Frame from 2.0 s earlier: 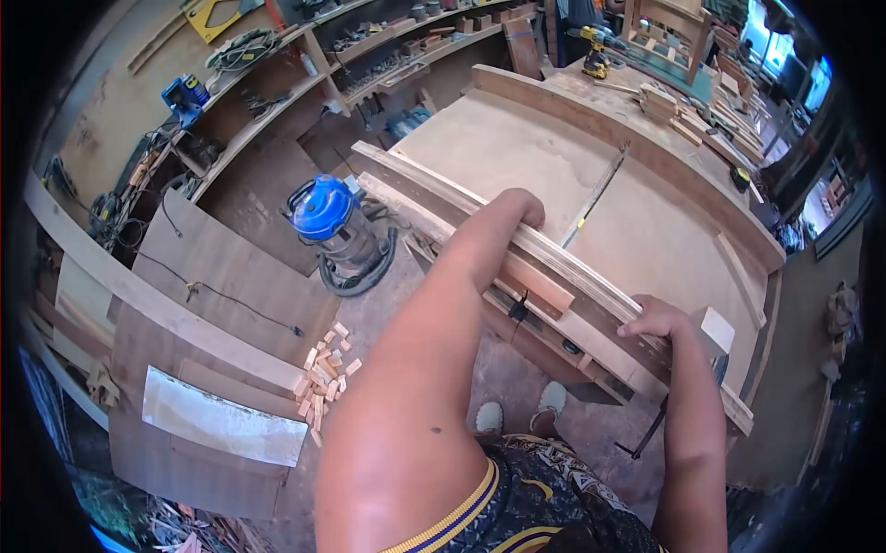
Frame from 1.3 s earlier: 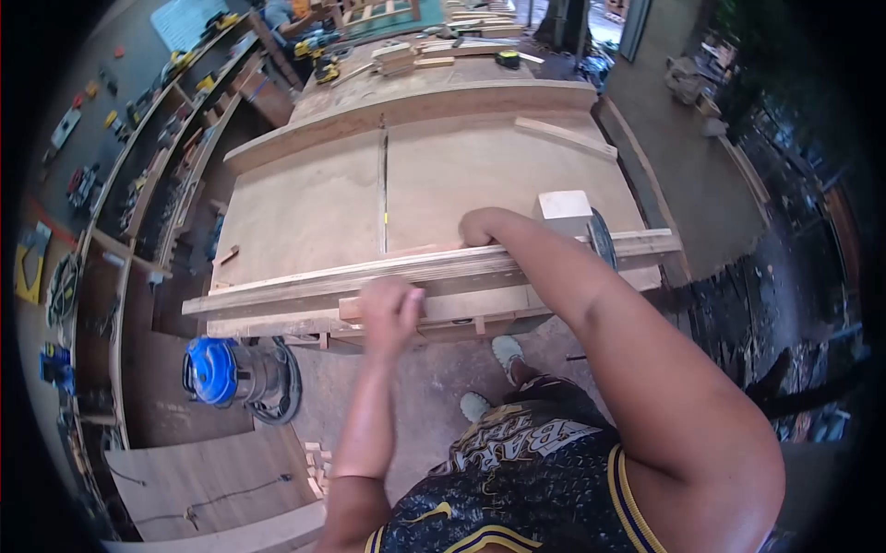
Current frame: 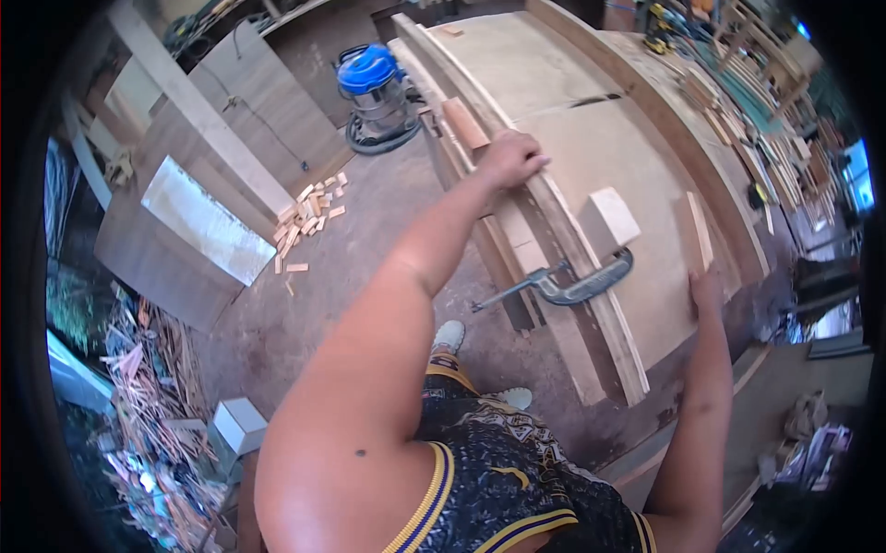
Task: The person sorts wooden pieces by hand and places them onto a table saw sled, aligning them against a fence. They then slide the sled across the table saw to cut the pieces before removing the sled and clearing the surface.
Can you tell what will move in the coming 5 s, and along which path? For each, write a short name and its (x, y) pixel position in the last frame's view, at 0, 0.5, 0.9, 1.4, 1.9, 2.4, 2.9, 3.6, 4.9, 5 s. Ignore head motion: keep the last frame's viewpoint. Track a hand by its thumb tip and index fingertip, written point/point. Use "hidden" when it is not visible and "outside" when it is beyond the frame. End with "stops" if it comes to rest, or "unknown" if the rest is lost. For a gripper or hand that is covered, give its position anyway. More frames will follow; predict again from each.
plywood table saw sled: (595, 173) (566, 166) stops
pair of short wood strips: (696, 235) (702, 256) (702, 256) (702, 256) (703, 245) (707, 252) (778, 183) (788, 173) (749, 177) (735, 177)
left hand: (546, 160)/(536, 158) (437, 151)/(441, 152) (459, 146)/(463, 154) (468, 80)/(462, 67) (722, 274)/(720, 245) (723, 253)/(710, 252) (800, 188)/(788, 161) (799, 139)/(791, 120) (739, 170)/(729, 166) (734, 170)/(725, 168)
right hand: (691, 272)/(713, 264) (663, 334)/(662, 330) (624, 320)/(632, 322) (623, 346)/(632, 325) (706, 300)/(721, 277) (730, 295)/(728, 275) (788, 233)/(777, 209) (790, 216)/(778, 197) (763, 190)/(764, 181) (770, 175)/(773, 170)

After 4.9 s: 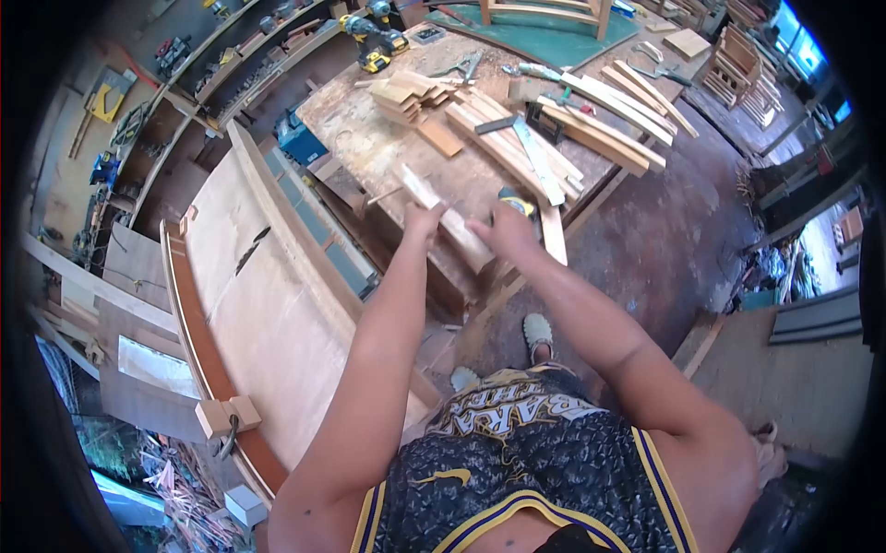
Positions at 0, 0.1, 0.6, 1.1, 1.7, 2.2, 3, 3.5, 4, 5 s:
metal try square: (530, 149) (523, 132) (550, 109) (569, 120) stops
bundle of wooden slats: (512, 145) (512, 145) (511, 145) (507, 143) (513, 147) (456, 126) (308, 397) (318, 408) (321, 404) (343, 386)
left hand: (448, 203)/(437, 203) (449, 204)/(440, 205) (513, 151)/(484, 145) (531, 142)/(476, 134) (516, 138)/(481, 132) (461, 139)/(395, 122) (327, 426)/(280, 409) (318, 425)/(298, 408) (318, 426)/(301, 411) (339, 407)/(321, 384)
right hand: (476, 226)/(489, 201) (516, 171)/(531, 151) (574, 133)/(573, 117) (553, 162)/(552, 152) (538, 141)/(535, 146) (501, 147)/(488, 118) (363, 405)/(338, 371) (323, 447)/(319, 406) (330, 430)/(323, 398) (372, 414)/(365, 385)

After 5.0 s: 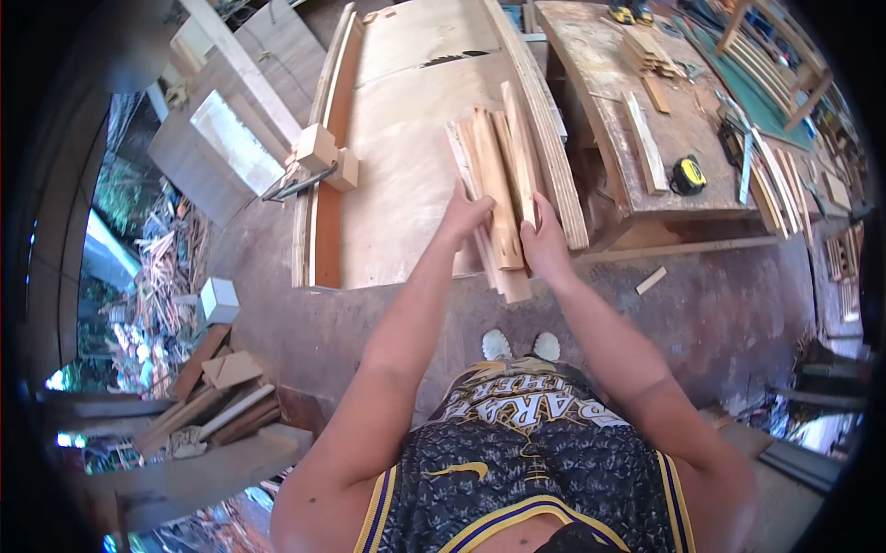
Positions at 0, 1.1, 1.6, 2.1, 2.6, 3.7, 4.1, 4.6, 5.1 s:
golden slat with pocket holes: hidden (369, 172) (387, 164) (382, 216) (403, 201) (411, 184) stops
pale slat with pocket holes: hidden hidden hidden hidden hidden (408, 217) (380, 189) (366, 188) (400, 181)
left hand: (491, 199)/(477, 176) (313, 182)/(330, 166) (320, 200)/(336, 175) (384, 153)/(393, 158) (394, 157)/(397, 152) (438, 195)/(454, 178) (409, 179)/(422, 158) (395, 159)/(398, 155) (406, 171)/(401, 154)
right hand: (527, 221)/(538, 193) (395, 262)/(400, 244) (392, 236)/(394, 220) (307, 241)/(330, 217) (372, 277)/(404, 251) (464, 251)/(432, 241) (456, 272)/(436, 267) (398, 259)/(427, 246) (420, 239)/(447, 225)

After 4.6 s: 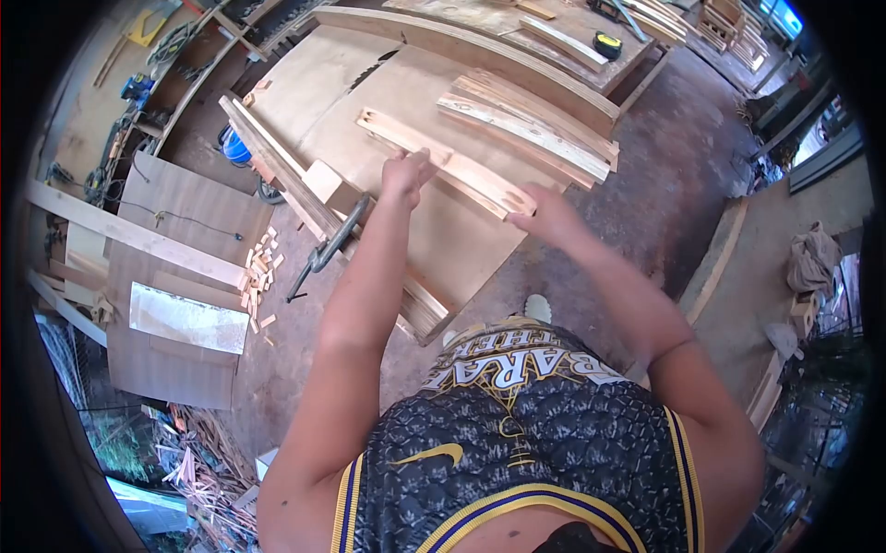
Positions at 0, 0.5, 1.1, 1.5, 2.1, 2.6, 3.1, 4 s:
whitish speckled slat: (523, 133) (523, 133) (495, 122) (486, 124) (472, 114) (461, 148) (437, 161) (433, 156)
pinkish wooden slat: hidden hidden (533, 138) (533, 138) (533, 138) (533, 138) (505, 127) (509, 108)
left hand: (424, 147)/(421, 145) (428, 163)/(406, 157) (475, 140)/(462, 132) (488, 120)/(486, 115) (469, 104)/(477, 109) (464, 130)/(463, 114) (457, 162)/(451, 142) (475, 103)/(498, 106)
right hand: (510, 218)/(519, 193) (509, 191)/(522, 164) (546, 176)/(535, 172) (549, 163)/(514, 173) (538, 171)/(515, 162) (502, 192)/(515, 175) (529, 155)/(545, 140) (551, 171)/(527, 167)

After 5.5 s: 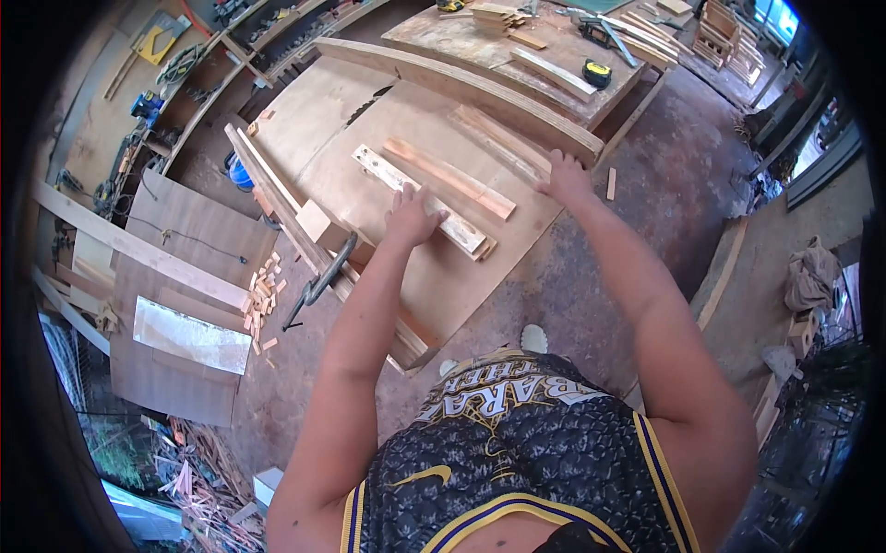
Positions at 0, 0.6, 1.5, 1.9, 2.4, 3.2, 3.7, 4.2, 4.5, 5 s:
pinkish wooden slat: (450, 177) (450, 177) (450, 177) (450, 177) (450, 177) (450, 177) (450, 177) (450, 177) (413, 169) hidden
tan slat with pocket holes: (512, 142) (474, 145) (485, 176) (486, 149) (488, 166) (492, 193) (491, 201) (448, 169) (428, 158) (426, 174)
left hand: (443, 214)/(423, 185) (471, 153)/(489, 154) (458, 143)/(476, 146) (477, 152)/(496, 155) (504, 198)/(519, 164) (465, 160)/(461, 171) (452, 162)/(458, 170) (458, 171)/(451, 178) (414, 176)/(388, 175) (428, 198)/(420, 186)
right hand: (541, 185)/(557, 158) (518, 239)/(529, 204) (555, 202)/(500, 231) (521, 250)/(506, 240) (536, 244)/(535, 210) (560, 224)/(529, 239) (563, 197)/(518, 230) (486, 221)/(498, 188) (458, 186)/(467, 166) (438, 186)/(453, 189)

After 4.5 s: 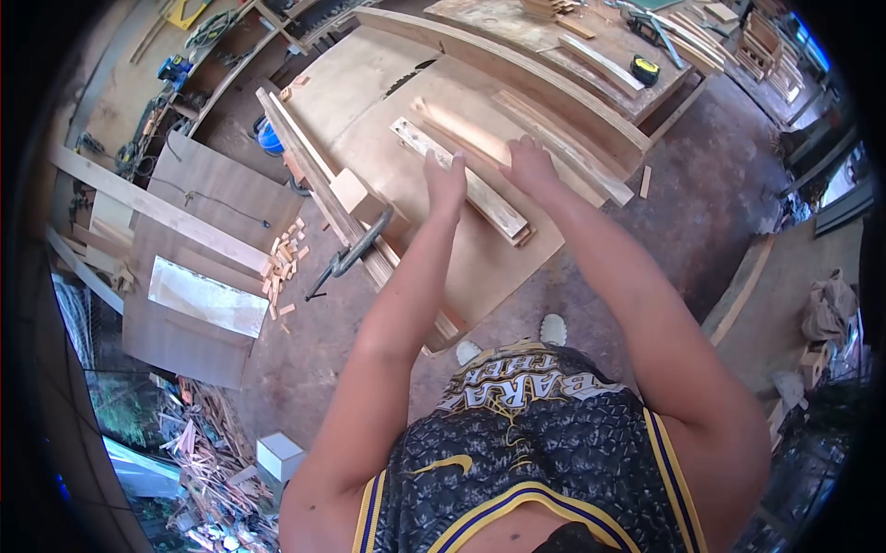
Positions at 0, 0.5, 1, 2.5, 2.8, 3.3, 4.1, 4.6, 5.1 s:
tan slat with pocket holes: (473, 137) (468, 153) stops
gray-stained slat with pocket holes: (568, 149) (568, 149) (540, 131) (613, 157) (614, 157) (603, 139) (607, 129) (594, 139) (600, 171)
left hand: (457, 153)/(430, 150) (468, 177)/(460, 164) (515, 154)/(469, 138) (562, 128)/(559, 123) (560, 127)/(559, 124) (556, 126)/(555, 119) (567, 136)/(563, 131) (565, 128)/(567, 129) (569, 162)/(564, 151)
right hand: (502, 168)/(512, 148) (480, 166)/(494, 170) (561, 181)/(560, 176) (595, 170)/(565, 176) (593, 166)/(560, 172) (585, 170)/(556, 178) (599, 190)/(568, 192) (620, 139)/(619, 117) (607, 193)/(602, 158)

